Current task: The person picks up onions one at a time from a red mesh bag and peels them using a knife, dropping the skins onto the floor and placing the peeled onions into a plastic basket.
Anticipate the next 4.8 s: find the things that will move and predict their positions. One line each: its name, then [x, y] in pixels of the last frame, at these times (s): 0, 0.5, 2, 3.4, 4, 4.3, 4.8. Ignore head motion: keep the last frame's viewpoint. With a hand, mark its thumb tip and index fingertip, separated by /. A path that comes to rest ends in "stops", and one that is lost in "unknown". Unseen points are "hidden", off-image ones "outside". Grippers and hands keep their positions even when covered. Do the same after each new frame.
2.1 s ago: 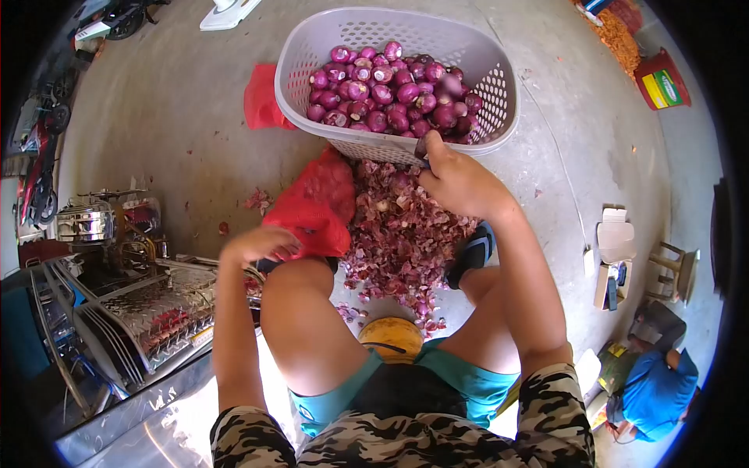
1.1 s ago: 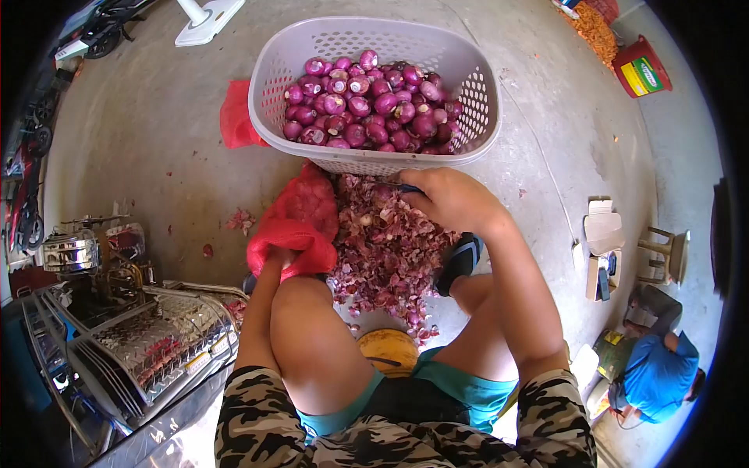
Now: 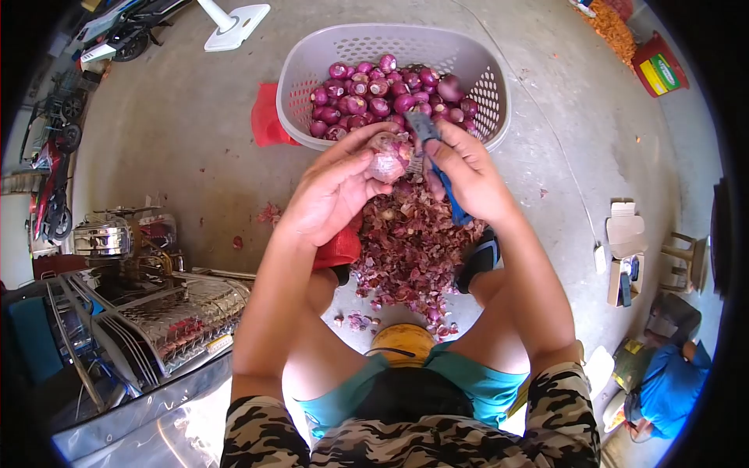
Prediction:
blue utility knife: [435, 158] [440, 151] [418, 150] [427, 161] [414, 146] stops
red onion: [389, 157] [399, 155] [391, 145] [361, 135] [382, 143] stops
left hand: [367, 149]/[390, 125] [367, 148]/[396, 128] [372, 146]/[379, 118] [339, 129]/[354, 117] [358, 141]/[383, 133] [361, 142]/[384, 137] [371, 150]/[382, 130]
right hand: [426, 144]/[413, 149] [412, 170]/[410, 151] [409, 150]/[409, 167] [410, 184]/[417, 155] [391, 163]/[414, 137] [392, 161]/[416, 135] [390, 158]/[412, 152]

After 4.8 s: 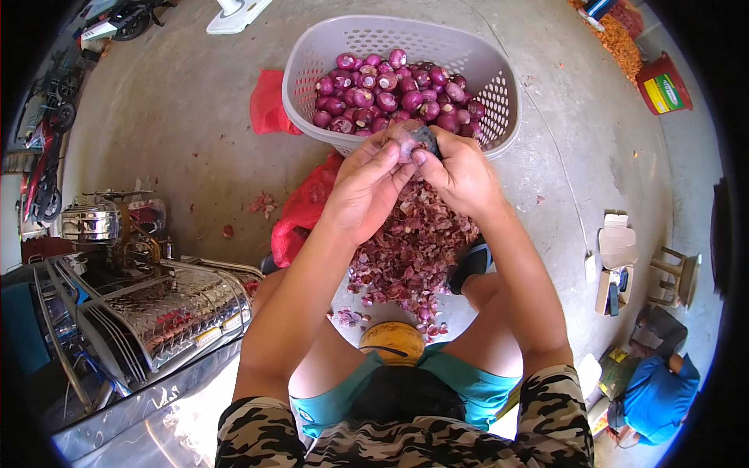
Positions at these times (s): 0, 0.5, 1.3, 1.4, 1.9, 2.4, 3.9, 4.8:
blue utility knife: [428, 144] [422, 151] [426, 144] [426, 143] [415, 141] [443, 132] [421, 186] [418, 139]
red onion: [403, 143] [397, 127] [388, 132] [388, 132] [383, 123] [385, 128] [388, 139] [390, 129]
left hand: [391, 146]/[402, 126] [387, 136]/[387, 102] [403, 152]/[386, 113] [399, 150]/[386, 112] [376, 126]/[374, 107] [377, 125]/[376, 106] [358, 118]/[388, 116] [389, 138]/[380, 111]
right hand: [409, 156]/[429, 152] [419, 157]/[419, 160] [436, 155]/[441, 149] [436, 154]/[442, 148] [419, 160]/[430, 153] [440, 147]/[450, 141] [411, 195]/[431, 194] [418, 153]/[430, 125]

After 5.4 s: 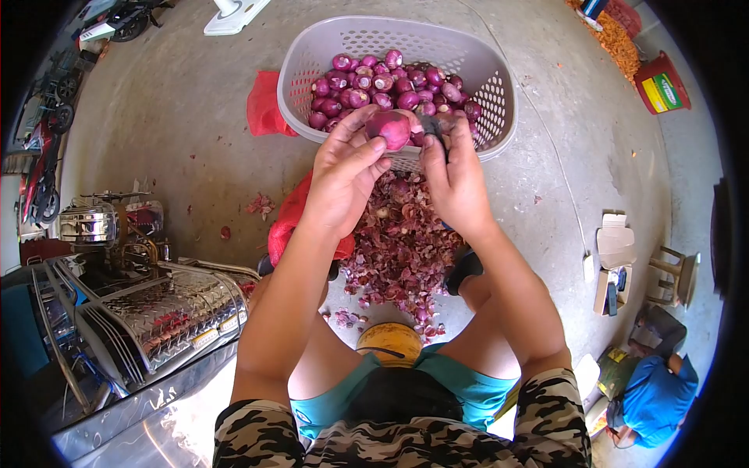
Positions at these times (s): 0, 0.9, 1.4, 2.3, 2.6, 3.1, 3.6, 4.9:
blue utility knife: [434, 132] [424, 145] [428, 135] [399, 152] [409, 136] [434, 126] [416, 142] [412, 148]
red onion: [389, 130] [394, 145] [395, 139] [386, 145] stops
left hand: [378, 141]/[376, 105] [376, 140]/[382, 107] [408, 150]/[389, 112] [359, 135]/[380, 126] [356, 137]/[380, 128] [366, 140]/[383, 126] [359, 136]/[389, 134] [370, 140]/[381, 135]
right hand: [426, 140]/[434, 120] [419, 152]/[414, 131] [420, 144]/[435, 126] [404, 162]/[412, 128] [410, 151]/[416, 126] [433, 140]/[442, 119] [415, 158]/[419, 127] [416, 161]/[425, 132]

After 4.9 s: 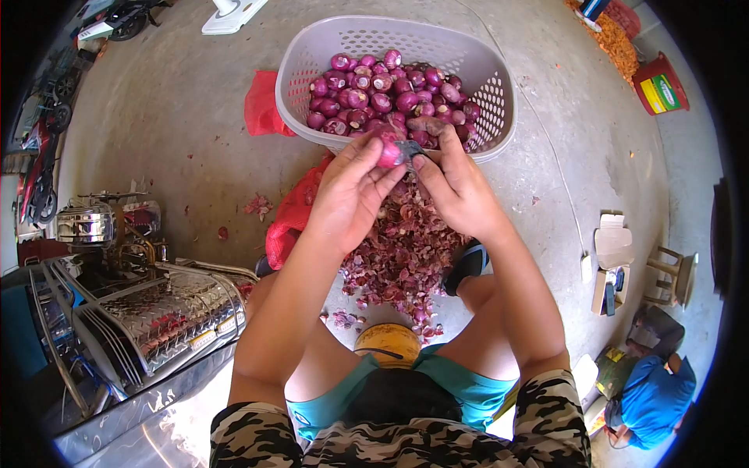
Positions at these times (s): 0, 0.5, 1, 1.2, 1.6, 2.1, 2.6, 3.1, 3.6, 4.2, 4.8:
blue utility knife: [412, 150] [433, 137] [438, 156] [438, 141] [425, 146] [399, 163] [423, 151] [421, 150] [423, 149] [420, 151] [414, 146]
red onion: [389, 147] [387, 147] [386, 142] [385, 143] [382, 143] [367, 131] [363, 129] [365, 132] [380, 138] [383, 137] [383, 146]
left hand: [370, 141]/[381, 136] [366, 143]/[386, 127] [400, 165]/[376, 118] [399, 165]/[377, 122] [400, 167]/[377, 126] [387, 144]/[347, 115] [340, 123]/[353, 115] [332, 122]/[364, 123] [351, 129]/[370, 120] [390, 163]/[369, 113] [389, 166]/[386, 123]
right hand: [416, 163]/[425, 133] [429, 151]/[435, 133] [437, 168]/[443, 153] [437, 157]/[444, 143] [429, 162]/[432, 150] [407, 178]/[414, 165] [422, 165]/[430, 159] stops

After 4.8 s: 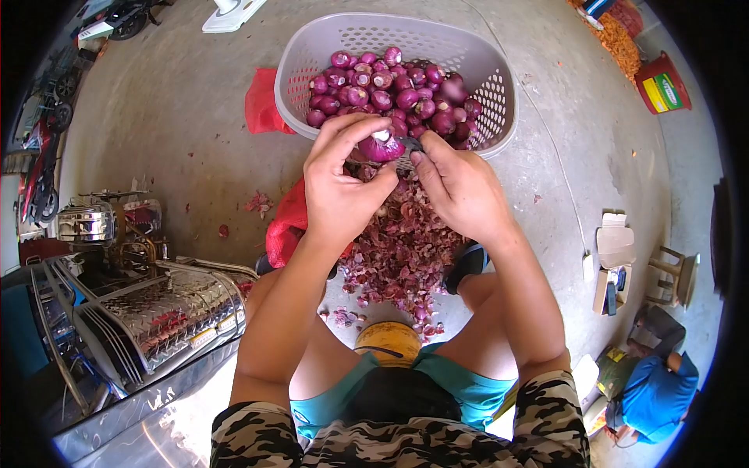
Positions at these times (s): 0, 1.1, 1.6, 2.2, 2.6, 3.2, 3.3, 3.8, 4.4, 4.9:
blue utility knife: [412, 144] [393, 192] [402, 179] [406, 182] [408, 178] [443, 150] [449, 153] [427, 140] [390, 158] [387, 163]
red onion: hidden hidden hidden hidden [282, 253] [379, 125] [381, 137] [387, 134] [356, 143] [360, 146]
left hand: [387, 164]/[383, 120] [309, 231]/[311, 232] [313, 222]/[311, 227] [314, 227]/[314, 233] [287, 239]/[288, 248] [341, 100]/[366, 98] [355, 111]/[381, 112] [363, 109]/[378, 97] [350, 127]/[343, 120] [360, 136]/[351, 131]
right hand: [418, 161]/[427, 157] [401, 207]/[406, 189] [411, 195]/[421, 171] [414, 197]/[421, 175] [425, 194]/[422, 180] [425, 158]/[423, 137] [424, 163]/[427, 139] [420, 153]/[428, 129] [393, 187]/[402, 160] [385, 185]/[398, 174]

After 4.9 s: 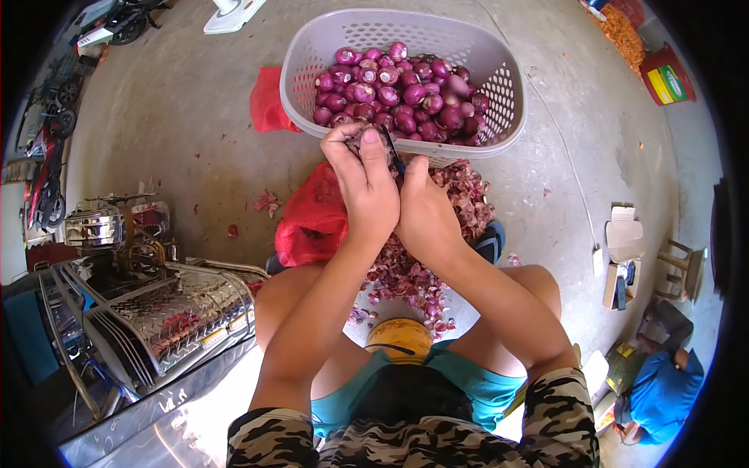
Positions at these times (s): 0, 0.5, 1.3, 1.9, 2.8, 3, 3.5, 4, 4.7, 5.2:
blue utility knife: [397, 161] [399, 167] [436, 139] [451, 138] [426, 153] [426, 153] [414, 152] [402, 153] [404, 152] [423, 147]
red onion: [370, 145] [376, 155] [383, 150] [400, 151] [367, 135] [366, 133] [374, 129] [374, 134] [377, 129] [367, 131]
left hand: [369, 134]/[360, 130] [374, 144]/[363, 138] [348, 126]/[370, 120] [389, 138]/[395, 125] [380, 138]/[368, 114] [390, 139]/[363, 105] [365, 128]/[371, 114] [379, 137]/[365, 109] [389, 138]/[368, 107] [357, 140]/[358, 105]
right hand: [396, 184]/[409, 172] [394, 190]/[406, 176] [411, 154]/[424, 125] [425, 146]/[437, 124] [432, 171]/[431, 150] [429, 167]/[430, 144] [414, 168]/[427, 153] [406, 173]/[419, 164] [407, 170]/[421, 151] [418, 159]/[431, 151]

